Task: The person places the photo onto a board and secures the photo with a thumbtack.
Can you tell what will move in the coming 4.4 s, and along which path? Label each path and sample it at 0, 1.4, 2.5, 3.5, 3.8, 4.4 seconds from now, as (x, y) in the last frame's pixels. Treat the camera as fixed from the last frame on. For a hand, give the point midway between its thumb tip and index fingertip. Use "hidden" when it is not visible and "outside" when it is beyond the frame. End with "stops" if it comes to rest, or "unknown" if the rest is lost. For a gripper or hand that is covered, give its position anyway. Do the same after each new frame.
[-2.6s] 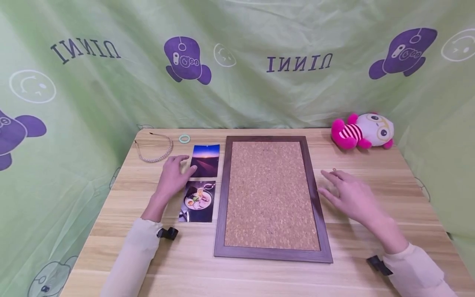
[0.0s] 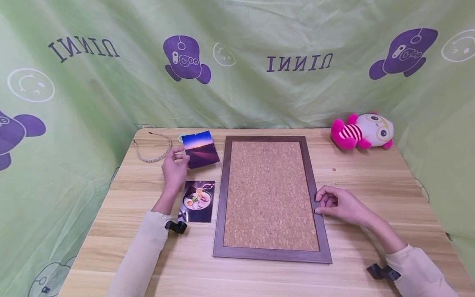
sunset landscape photo: (200, 149) (254, 172) (266, 170) stops
left hand: (185, 153) (240, 169) (252, 166) (255, 181) (255, 185) (255, 187)

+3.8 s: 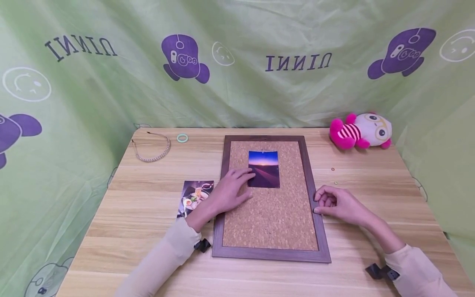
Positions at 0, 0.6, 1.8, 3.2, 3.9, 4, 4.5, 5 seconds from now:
green thumbtack: (334, 183) hidden (333, 184) (303, 166) (280, 159) (279, 159) (268, 154) (263, 152)
right hand: (316, 208) (326, 191) (338, 184) (305, 165) (282, 156) (280, 156) (270, 152) (265, 150)

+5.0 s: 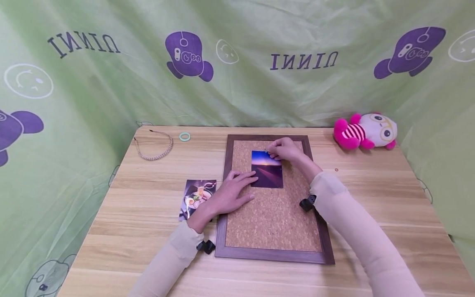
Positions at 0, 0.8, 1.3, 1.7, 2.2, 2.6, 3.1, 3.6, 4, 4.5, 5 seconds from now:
left hand: (257, 187) (257, 187) (257, 187) (256, 187) (256, 187) (256, 188) (256, 188) (254, 188) (244, 188) (221, 187) (202, 189)
right hand: (268, 150) (269, 152) (270, 151) (268, 150) (269, 151) (269, 151) (269, 152) (269, 150) (279, 149) (295, 158) (316, 170)

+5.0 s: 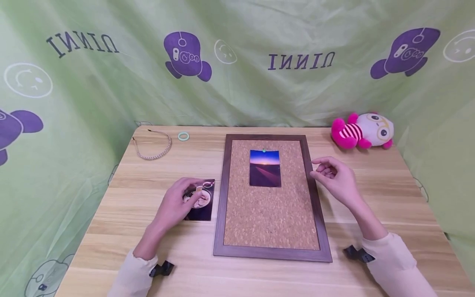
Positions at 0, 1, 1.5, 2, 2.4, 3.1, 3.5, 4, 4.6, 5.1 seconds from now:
ramen bowl photo: (198, 200) (198, 199) (199, 201) (198, 202) (194, 198) (211, 197) (228, 202) (249, 208) (267, 213) (269, 212)
left hand: (201, 189) (186, 193) (187, 195) (184, 193) (177, 188) (193, 188) (210, 193) (232, 196) (252, 200) (254, 199)
right hand: (313, 169) (316, 204) stops

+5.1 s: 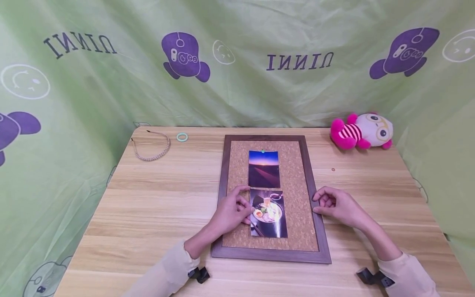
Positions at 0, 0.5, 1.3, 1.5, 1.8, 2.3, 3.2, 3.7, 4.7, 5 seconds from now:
red thumbtack: (333, 169) (333, 169) (333, 169) (333, 169) (333, 169) (333, 169) (333, 169) (333, 170) (324, 168) (306, 173)
left hand: (253, 200) (252, 200) (253, 218) (255, 222) stops
right hand: (315, 208) (315, 207) (315, 208) (316, 205) (323, 195) (341, 169) (335, 172) (336, 173) (330, 164) (310, 174)

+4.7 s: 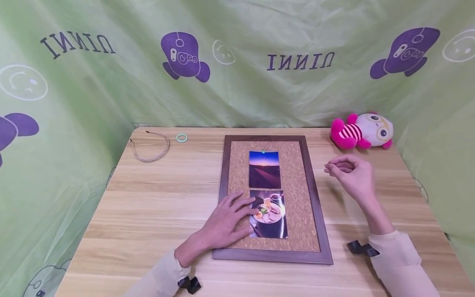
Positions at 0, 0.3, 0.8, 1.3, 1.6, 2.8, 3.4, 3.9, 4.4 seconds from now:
red thumbtack: (325, 168) (308, 174) (294, 176) (286, 178) (276, 182) (265, 192) stops
right hand: (331, 164) (311, 174) (296, 177) (290, 177) (279, 181) (267, 191) stops

